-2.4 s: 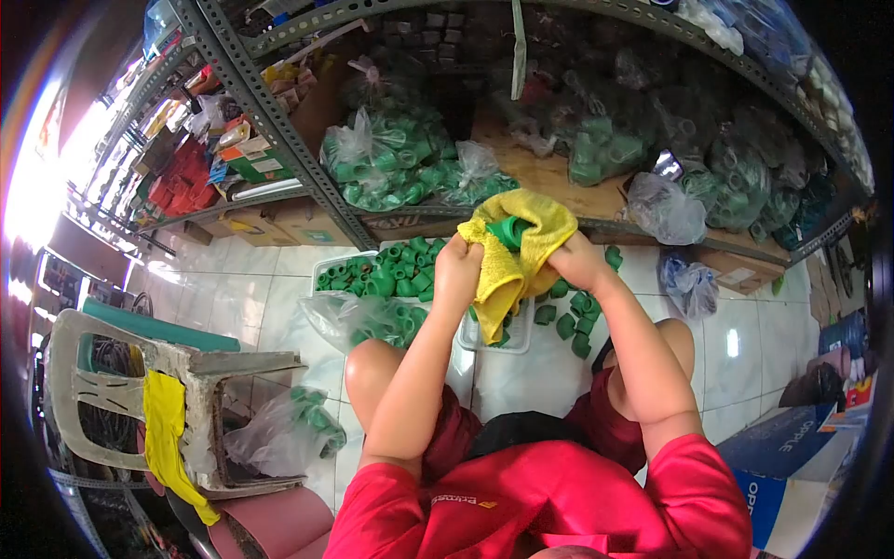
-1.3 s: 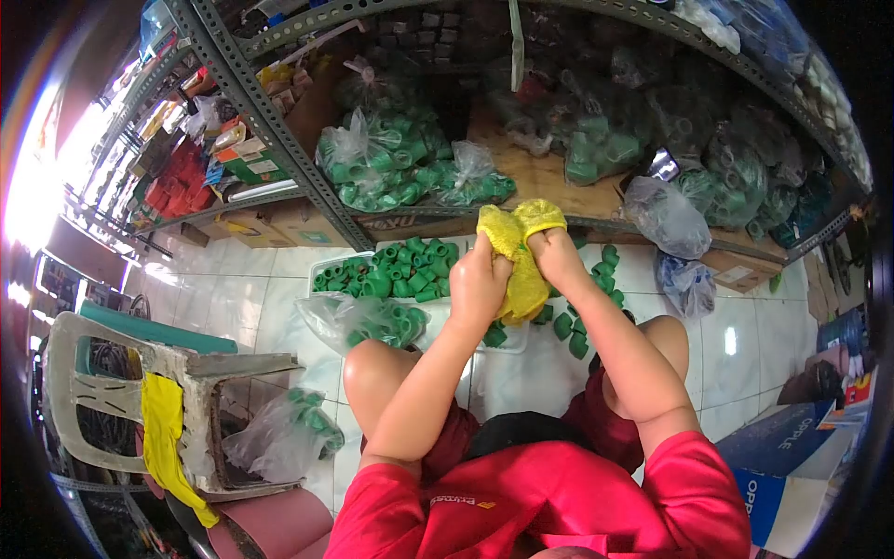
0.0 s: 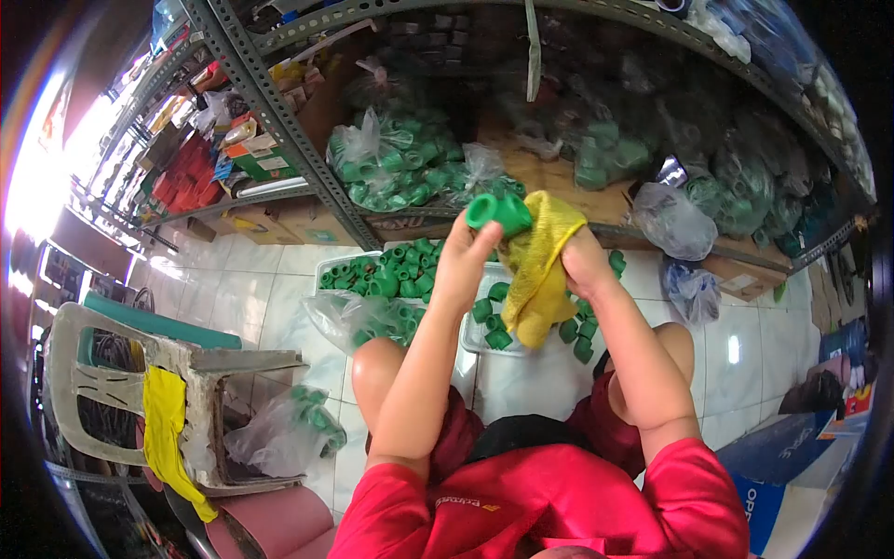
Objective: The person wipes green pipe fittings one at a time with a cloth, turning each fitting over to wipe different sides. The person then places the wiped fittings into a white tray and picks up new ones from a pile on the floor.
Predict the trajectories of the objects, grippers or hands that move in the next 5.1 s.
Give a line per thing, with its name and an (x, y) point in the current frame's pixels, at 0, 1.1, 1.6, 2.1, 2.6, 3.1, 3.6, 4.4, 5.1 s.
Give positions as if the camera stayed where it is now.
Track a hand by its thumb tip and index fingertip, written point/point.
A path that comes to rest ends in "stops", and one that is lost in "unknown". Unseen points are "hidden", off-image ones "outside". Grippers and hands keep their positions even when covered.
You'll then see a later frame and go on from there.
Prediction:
yellow cloth: (541, 266) (522, 295) (505, 323) (525, 261) (518, 270) (516, 309) (523, 256) (493, 326) (491, 341)
green pipe elbow fitting: (499, 214) (494, 242) (508, 239) (493, 255) (484, 244) (509, 253) (470, 244) (479, 251) (471, 261)
left hand: (494, 227)/(492, 203) (455, 217)/(490, 232) (491, 229)/(503, 219) (483, 224)/(488, 214) (443, 217)/(480, 222) (491, 230)/(508, 228) (447, 215)/(468, 214) (465, 223)/(477, 224) (449, 219)/(461, 240)
right hand: (547, 220)/(530, 210) (505, 275)/(503, 261) (521, 254)/(504, 251) (498, 283)/(495, 269) (497, 279)/(494, 260) (511, 268)/(505, 241) (517, 282)/(505, 252) (489, 308)/(482, 290) (490, 305)/(472, 296)

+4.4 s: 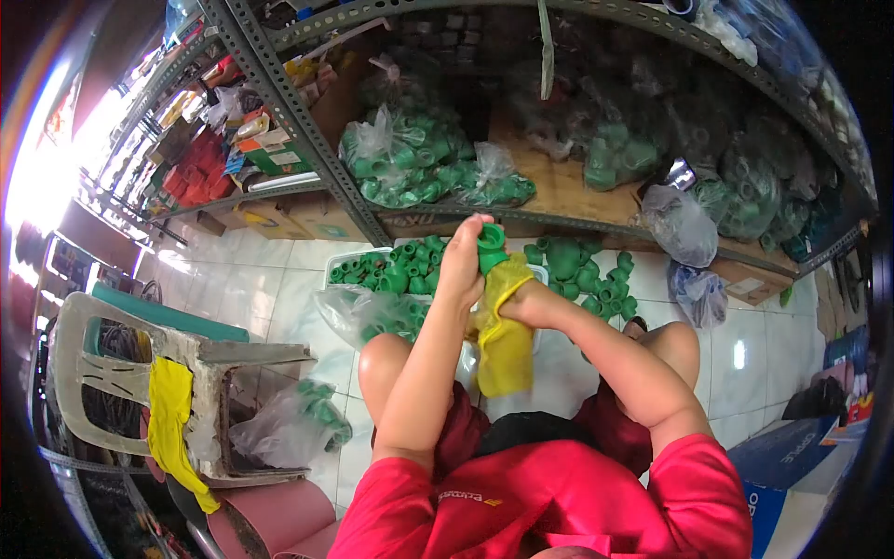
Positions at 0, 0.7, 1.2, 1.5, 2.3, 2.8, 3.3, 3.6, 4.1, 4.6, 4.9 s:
yellow cloth: (503, 321) (500, 336) (531, 256) (516, 293) (524, 275) (543, 249) (542, 262) (558, 260) (550, 242) (553, 263) (547, 258)
green pipe elbow fitting: (490, 247) (483, 257) (492, 251) (499, 243) (475, 219) (510, 250) (529, 231) (505, 217) (524, 225) (529, 231) (531, 233)
left hand: (477, 220)/(488, 221) (461, 215)/(473, 235) (464, 218)/(484, 225) (484, 218)/(493, 220) (453, 213)/(479, 208) (487, 215)/(517, 241) (535, 248)/(524, 228) (481, 214)/(509, 214) (511, 227)/(515, 213) (510, 226)/(522, 212) (517, 233)/(514, 206)
right hand: (499, 303)/(493, 286) (500, 301)/(482, 291) (510, 291)/(508, 272) (506, 280)/(497, 263) (532, 254)/(521, 235) (535, 252)/(526, 227) (558, 217)/(546, 214) (594, 200)/(573, 193) (546, 236)/(541, 212) (575, 205)/(553, 201) (550, 232)/(535, 215)

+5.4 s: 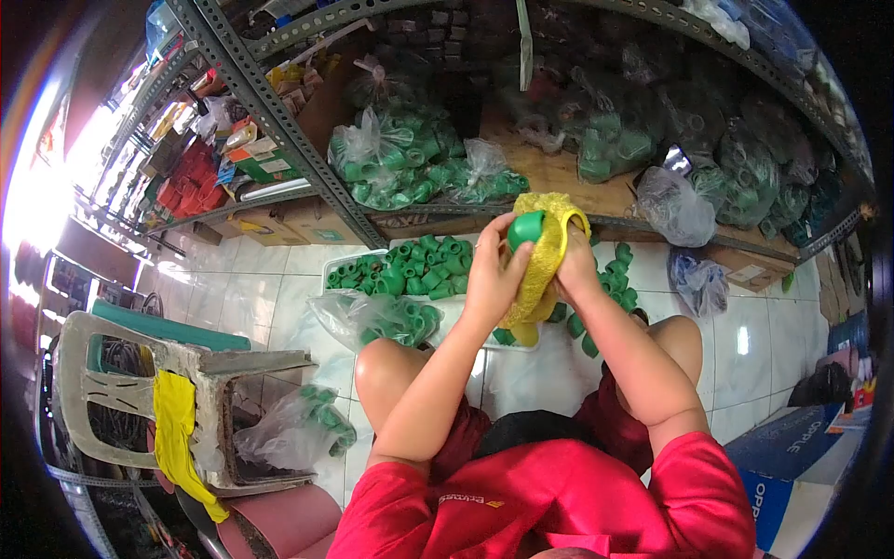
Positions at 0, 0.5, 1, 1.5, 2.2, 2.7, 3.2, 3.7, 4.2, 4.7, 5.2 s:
yellow cloth: (543, 260) (531, 270) (535, 287) (540, 276) (557, 259) (428, 245) (451, 238) (454, 223) (443, 258) (482, 281) (479, 275)
green pipe elbow fitting: (525, 231) (485, 239) (504, 265) (500, 238) hidden hidden hidden hidden hidden hidden hidden
green pipe elbow fitting: hidden hidden hidden hidden hidden hidden hidden hidden (556, 252) (500, 232) (497, 245)
left hand: (523, 245)/(511, 216) (465, 214)/(494, 221) (495, 244)/(490, 248) (498, 239)/(490, 229) (534, 276)/(526, 253) (411, 217)/(408, 193) (458, 253)/(447, 227) (509, 250)/(500, 236) (493, 248)/(485, 244) (515, 244)/(522, 235) (526, 245)/(526, 235)
right hand: (552, 224)/(536, 217) (539, 273)/(525, 244) (521, 295)/(513, 275) (543, 233)/(538, 217) (563, 235)/(557, 220) (564, 263)/(558, 254) (602, 275)/(601, 273) (583, 275)/(585, 272) (570, 240)/(572, 247) (519, 261)/(512, 210) (528, 282)/(525, 278)

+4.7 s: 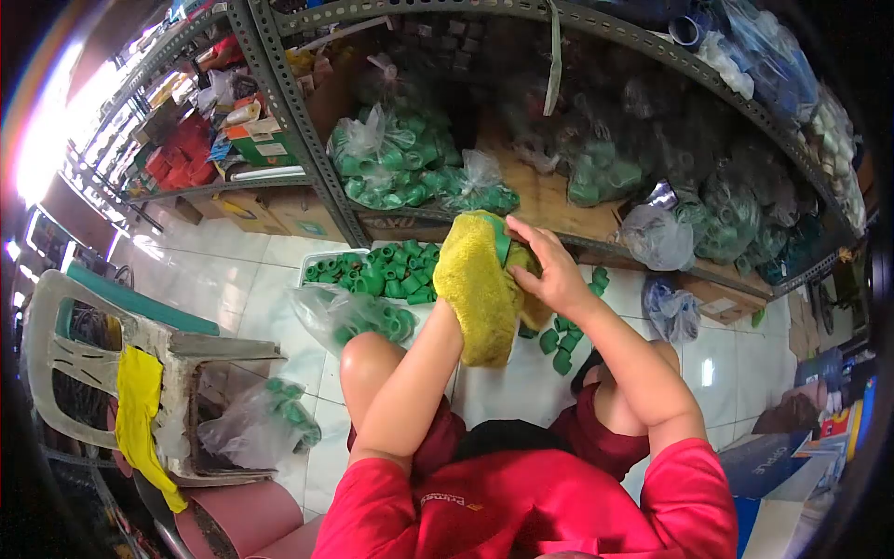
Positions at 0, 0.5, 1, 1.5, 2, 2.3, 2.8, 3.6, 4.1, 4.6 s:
yellow cloth: (475, 286) (475, 279) (474, 280) (475, 266) (480, 282) (493, 276) (501, 263) (521, 269) (512, 265) (530, 259)
green pipe elbow fitting: (499, 240) (495, 252) (494, 246) (484, 248) (435, 232) (454, 242) (503, 235) (510, 251) (504, 247) (516, 238)
left hand: (512, 254)/(518, 246) (523, 256)/(524, 246) (527, 276)/(520, 256) (451, 223)/(481, 220) (404, 219)/(436, 218) (468, 237)/(477, 241) (505, 263)/(496, 236) (521, 272)/(513, 244) (501, 259)/(492, 237) (515, 264)/(504, 241)
right hand: (515, 270)/(514, 221) (512, 295)/(508, 290) (498, 305)/(489, 302) (549, 217)/(504, 220) (537, 271)/(515, 265) (543, 237)/(521, 233) (516, 273)/(507, 248) (513, 264)/(518, 234) (518, 273)/(524, 247) (576, 206)/(544, 202)

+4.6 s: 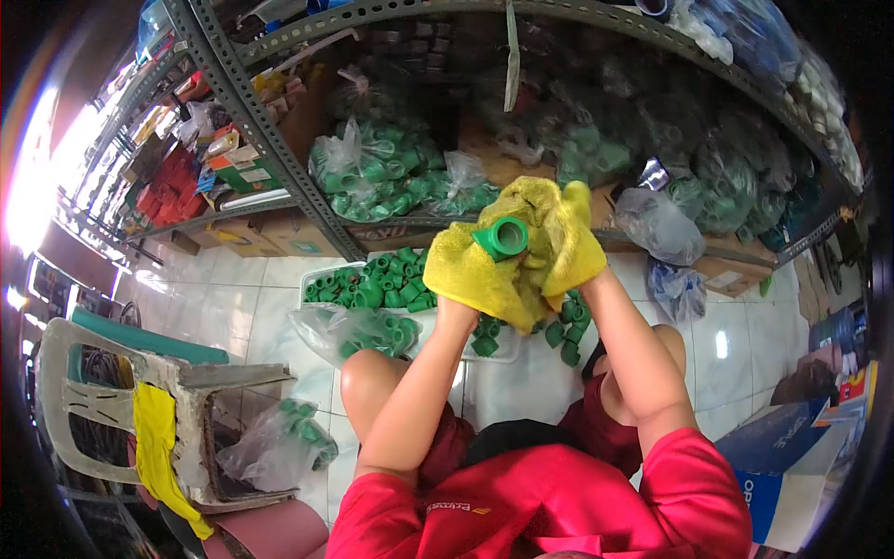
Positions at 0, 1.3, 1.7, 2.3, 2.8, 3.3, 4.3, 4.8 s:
yellow cloth: (517, 260) (512, 265) (515, 269) (518, 281) (501, 267) (511, 262) (496, 277) (499, 264)
green pipe elbow fitting: (501, 239) (490, 227) (496, 230) (502, 242) (502, 228) (505, 234) (501, 230) (477, 232)
left hand: (502, 266)/(490, 244) (504, 261)/(497, 239) (491, 254)/(495, 238) (494, 249)/(512, 243) (512, 274)/(503, 245) (500, 275)/(491, 240) (485, 243)/(483, 221) (458, 227)/(483, 219)
right hand: (558, 200)/(524, 199) (520, 247)/(511, 221) (501, 261)/(500, 230) (530, 239)/(516, 225) (510, 250)/(511, 228) (521, 251)/(521, 220) (504, 257)/(504, 227) (511, 252)/(505, 224)

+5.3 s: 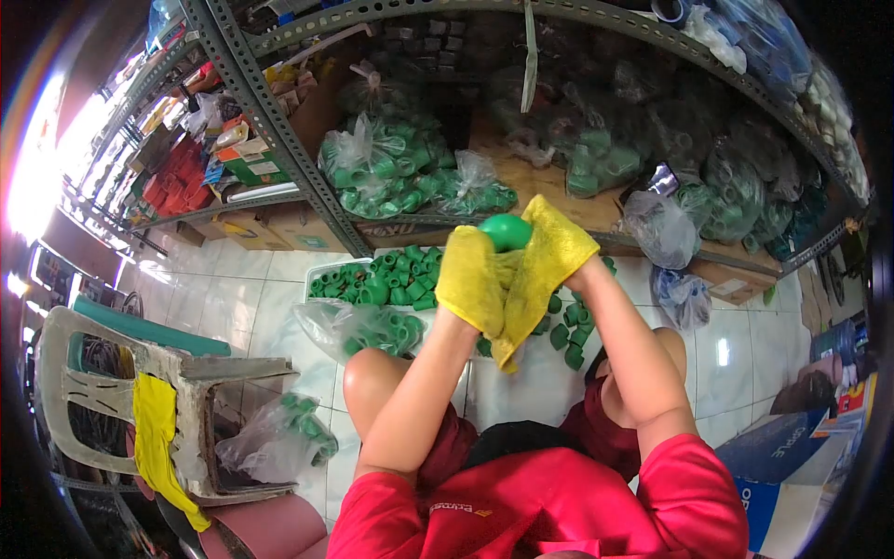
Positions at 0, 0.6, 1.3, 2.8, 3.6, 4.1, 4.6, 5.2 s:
yellow cloth: (511, 277) (459, 267) (454, 260) (469, 277) (469, 267) (474, 276) (464, 262) (465, 263)
green pipe elbow fitting: (504, 232) (497, 240) (499, 256) (504, 257) (515, 237) (498, 257) (505, 243) (510, 223)
left hand: (476, 227)/(513, 230) (463, 237)/(479, 231) (490, 255)/(484, 239) (491, 251)/(495, 237) (496, 261)/(492, 243) (470, 238)/(491, 229) (483, 246)/(485, 236) (508, 261)/(504, 255)
right hand: (541, 217)/(517, 215) (507, 253)/(500, 234) (504, 264)/(502, 243) (514, 280)/(493, 246) (534, 236)/(518, 244) (509, 276)/(489, 253) (511, 266)/(503, 222) (514, 248)/(510, 219)

